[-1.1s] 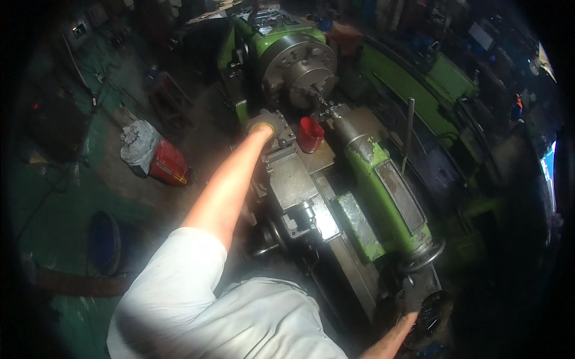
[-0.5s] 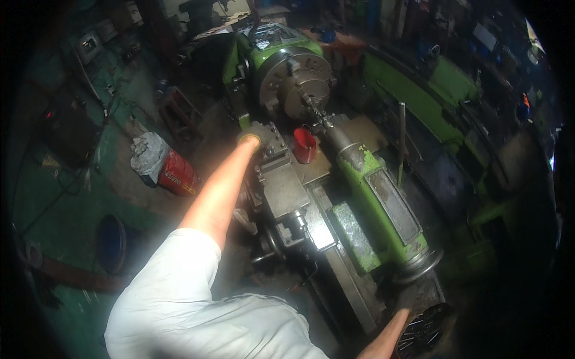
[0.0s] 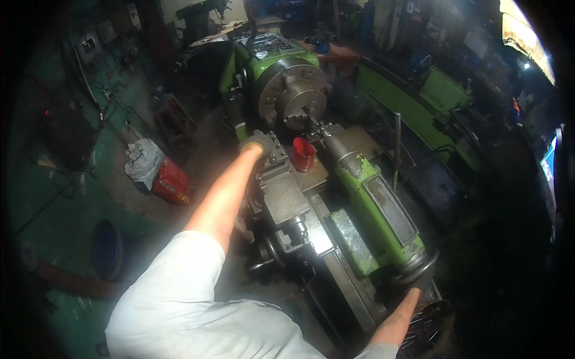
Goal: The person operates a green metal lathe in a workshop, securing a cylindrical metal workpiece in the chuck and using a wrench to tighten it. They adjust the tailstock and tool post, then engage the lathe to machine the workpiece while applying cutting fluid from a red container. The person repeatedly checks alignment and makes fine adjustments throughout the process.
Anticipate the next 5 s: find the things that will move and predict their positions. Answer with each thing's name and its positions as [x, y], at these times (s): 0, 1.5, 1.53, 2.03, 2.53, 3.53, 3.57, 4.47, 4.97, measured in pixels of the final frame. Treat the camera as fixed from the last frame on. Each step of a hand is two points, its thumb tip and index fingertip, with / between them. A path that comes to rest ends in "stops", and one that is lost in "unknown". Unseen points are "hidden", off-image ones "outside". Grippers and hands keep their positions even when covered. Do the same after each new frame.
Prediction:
left hand: [273, 140]/[260, 135] [179, 228]/[175, 226] [179, 225]/[175, 223] [179, 208]/[176, 206] [189, 185]/[188, 183] [180, 202]/[179, 201] [180, 203]/[179, 202] [202, 187]/[202, 186] [208, 187]/[208, 185]
right hand: [425, 264]/[426, 264] [259, 148]/[270, 148] [259, 145]/[270, 147] [266, 145]/[280, 151] [293, 149]/[303, 163] [288, 150]/[298, 163] [287, 150]/[298, 162] [297, 154]/[307, 167] [296, 156]/[307, 168]

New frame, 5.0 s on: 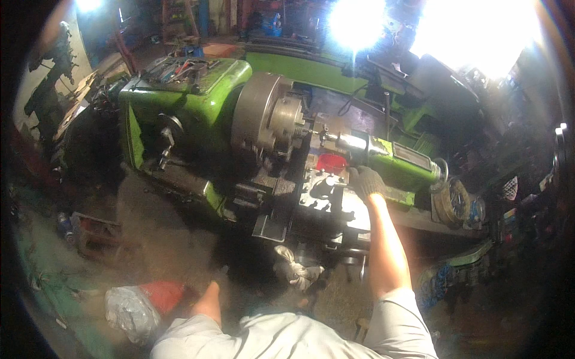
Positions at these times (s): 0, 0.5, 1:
left hand: [226, 268]/[219, 266] [231, 227]/[220, 216] [239, 286]/[235, 282]

